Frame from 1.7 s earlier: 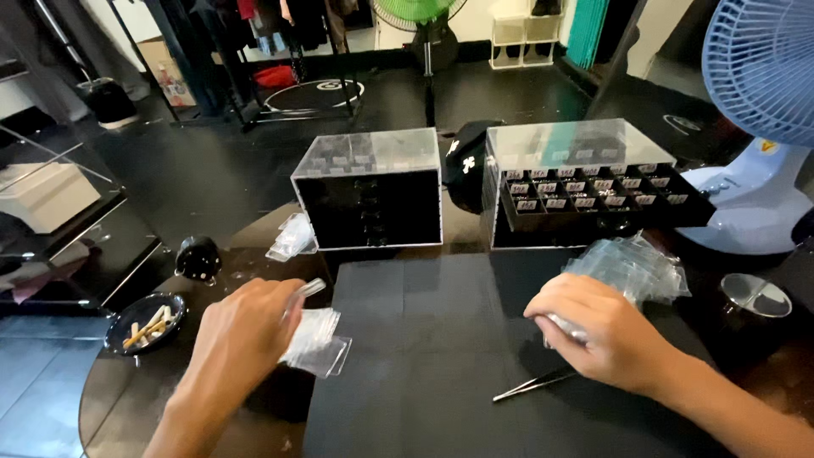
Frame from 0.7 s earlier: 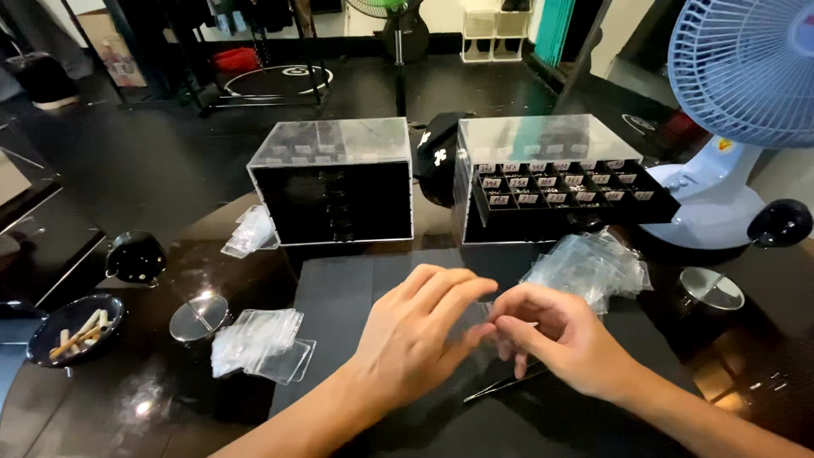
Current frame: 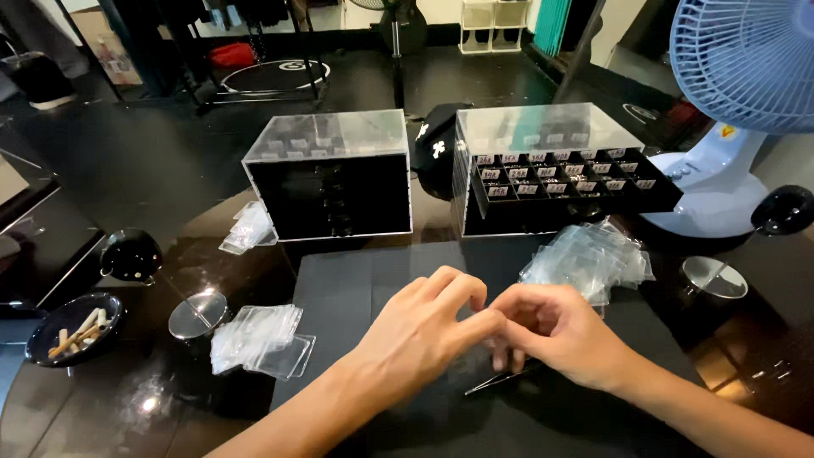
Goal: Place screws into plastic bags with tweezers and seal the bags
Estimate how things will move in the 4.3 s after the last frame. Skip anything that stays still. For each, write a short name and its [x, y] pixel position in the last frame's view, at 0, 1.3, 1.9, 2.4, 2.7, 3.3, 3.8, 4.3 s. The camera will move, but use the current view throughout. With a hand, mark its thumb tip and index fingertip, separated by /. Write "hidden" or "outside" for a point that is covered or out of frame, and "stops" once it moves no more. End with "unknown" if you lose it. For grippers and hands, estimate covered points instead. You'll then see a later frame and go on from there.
metal tweezers: [504, 378] [504, 378] [576, 269] [644, 167] [631, 174] [649, 167] [529, 262] [517, 298]
small clear zip bag: [481, 326] [460, 305] [446, 296] [447, 309] [448, 312] [450, 304] [463, 307] [418, 279]
left hand: [469, 323]/[488, 328] [481, 314]/[470, 287] [464, 304]/[457, 279] [469, 316]/[463, 291] [472, 319]/[465, 296] [467, 314]/[460, 288] [484, 324]/[476, 292] [438, 268]/[426, 270]
right hand: [489, 323]/[485, 332] [506, 317]/[506, 314] [545, 310]/[541, 316] [639, 166]/[646, 164] [616, 180]/[624, 178] [640, 166]/[651, 166] [530, 262]/[532, 260] [499, 384]/[454, 344]

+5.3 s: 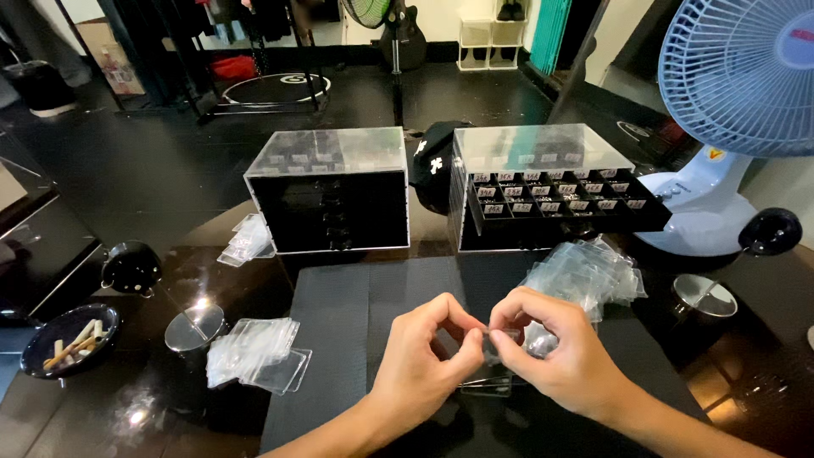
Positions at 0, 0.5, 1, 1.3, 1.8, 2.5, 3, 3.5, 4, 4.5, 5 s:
small clear zip bag: hidden hidden hidden hidden [265, 334] [454, 284] [475, 320] [470, 340] [470, 346] [471, 345] [465, 326]
left hand: [479, 333]/[473, 340] [482, 320]/[475, 332] [284, 284]/[268, 298] [278, 339]/[259, 343] [253, 331]/[230, 352] [437, 298]/[437, 293] [473, 318]/[479, 307] [472, 324]/[477, 325] [472, 331]/[479, 330] [468, 326]/[477, 334] [478, 344]/[476, 304]
right hand: [494, 335]/[495, 341] [501, 314]/[502, 325] [559, 283]/[550, 268] [536, 283]/[529, 269] [524, 307]/[517, 309] [482, 290]/[485, 327] [489, 308]/[488, 325] [480, 324]/[480, 335] [474, 330]/[481, 339] [477, 337]/[473, 341] [480, 323]/[482, 326]

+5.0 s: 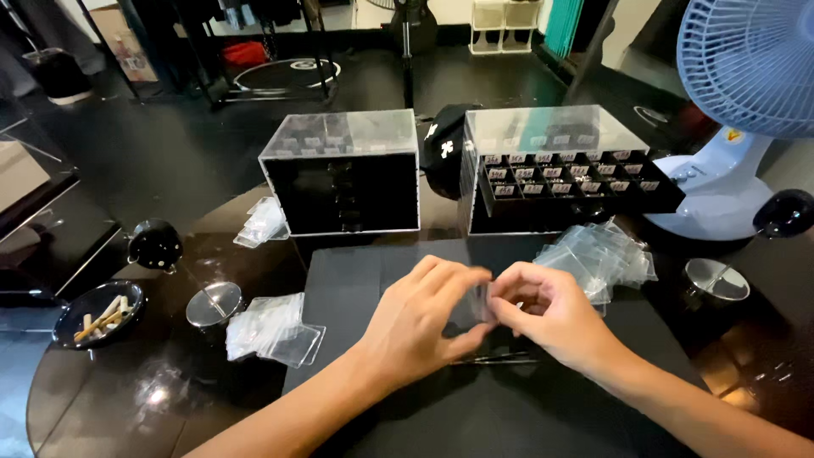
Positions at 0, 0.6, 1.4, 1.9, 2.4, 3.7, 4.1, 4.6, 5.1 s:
metal tweezers: [497, 360] [496, 360] [668, 147] [644, 166] [643, 165] [643, 165] [645, 165] [655, 159] [556, 245]
small clear zip bag: [473, 305] [453, 288] [451, 288] [453, 291] [452, 292] [453, 297] [452, 299] [455, 297] [479, 304]
left hand: [486, 323]/[484, 283] [479, 304]/[468, 268] [473, 300]/[465, 268] [474, 304]/[466, 271] [476, 305]/[465, 276] [476, 310]/[466, 282] [477, 312]/[468, 284] [478, 311]/[470, 280] [506, 326]/[494, 285]
right hand: [489, 303]/[490, 306] [502, 375]/[504, 349] [657, 150]/[670, 144] [632, 166]/[641, 166] [633, 167]/[641, 168] [639, 164]/[646, 163] [640, 163]/[645, 165] [657, 157]/[662, 154] [558, 243]/[563, 242]

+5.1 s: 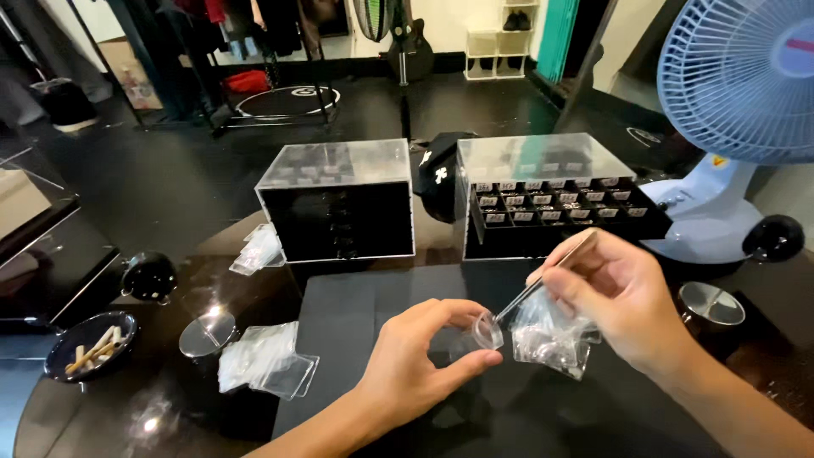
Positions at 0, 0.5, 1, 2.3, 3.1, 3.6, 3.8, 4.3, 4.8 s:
metal tweezers: [544, 276] hidden hidden [499, 387] stops
small clear zip bag: [471, 336] [474, 338] [484, 338] [487, 341] [481, 325] [479, 320] [501, 298] hidden hidden
left hand: [497, 358]/[485, 316] [502, 368]/[472, 328] [483, 339]/[479, 346] [477, 338]/[476, 341] [471, 322]/[472, 328] [472, 318]/[467, 324] [446, 294]/[456, 295] [293, 321]/[286, 311] [272, 332]/[267, 324]
right hand: [547, 274]/[552, 272] [523, 308]/[514, 301] [491, 335]/[499, 346] [491, 338]/[489, 340] [495, 323]/[493, 323] [492, 316]/[494, 322] [515, 296]/[516, 294] [561, 282]/[555, 266] [508, 322]/[504, 325]

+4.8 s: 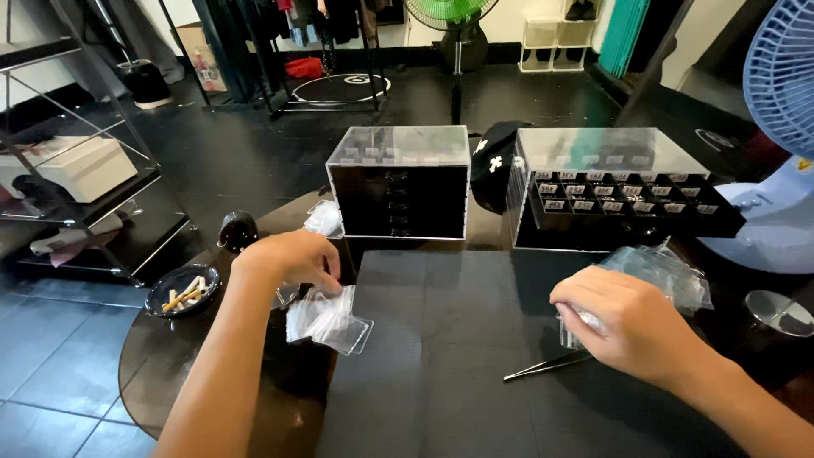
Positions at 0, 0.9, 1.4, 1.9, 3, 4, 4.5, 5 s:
small clear zip bag: hidden [443, 238] [513, 319] [519, 271] [518, 305] [524, 303] [498, 280] [488, 266]
left hand: [337, 295]/[332, 287] [427, 242]/[437, 237] [522, 302]/[525, 307] [512, 252]/[526, 271] [509, 286]/[528, 298] [528, 317]/[536, 291] [506, 289]/[512, 262] [502, 280]/[502, 247]
right hand: [562, 306]/[558, 309] [552, 311]/[546, 310] [534, 315]/[534, 299] [534, 281]/[521, 272] [535, 302]/[528, 293] [533, 298]/[537, 291] [549, 300]/[545, 297] [548, 374]/[549, 372]

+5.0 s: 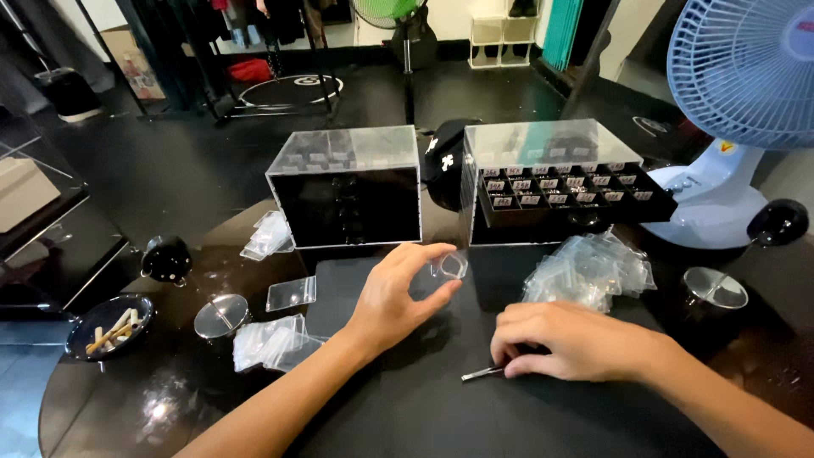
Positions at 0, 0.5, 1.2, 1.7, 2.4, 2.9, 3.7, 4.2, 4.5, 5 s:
metal tweezers: [501, 368] [681, 160] [639, 181] [643, 177] [638, 181] [651, 175] [530, 260] [531, 256] [513, 305] [481, 389]
small clear zip bag: [440, 271] [448, 276] [447, 279] [446, 282] [444, 284] [445, 288] [462, 304] [454, 293] [429, 270] [483, 298]
left hand: [455, 283]/[453, 250] [461, 293]/[459, 259] [460, 295]/[459, 267] [460, 296]/[458, 266] [458, 298]/[456, 267] [460, 300]/[458, 271] [480, 320]/[479, 289] [474, 312]/[470, 279] [448, 276]/[431, 264] [480, 301]/[475, 303]
right hand: [507, 374]/[508, 371] [682, 161]/[689, 161] [631, 181]/[637, 181] [641, 177]/[647, 182] [639, 176]/[645, 182] [660, 169]/[672, 168] [533, 263]/[534, 259] [536, 257]/[535, 252] [490, 391]/[484, 388] [499, 294]/[502, 261]

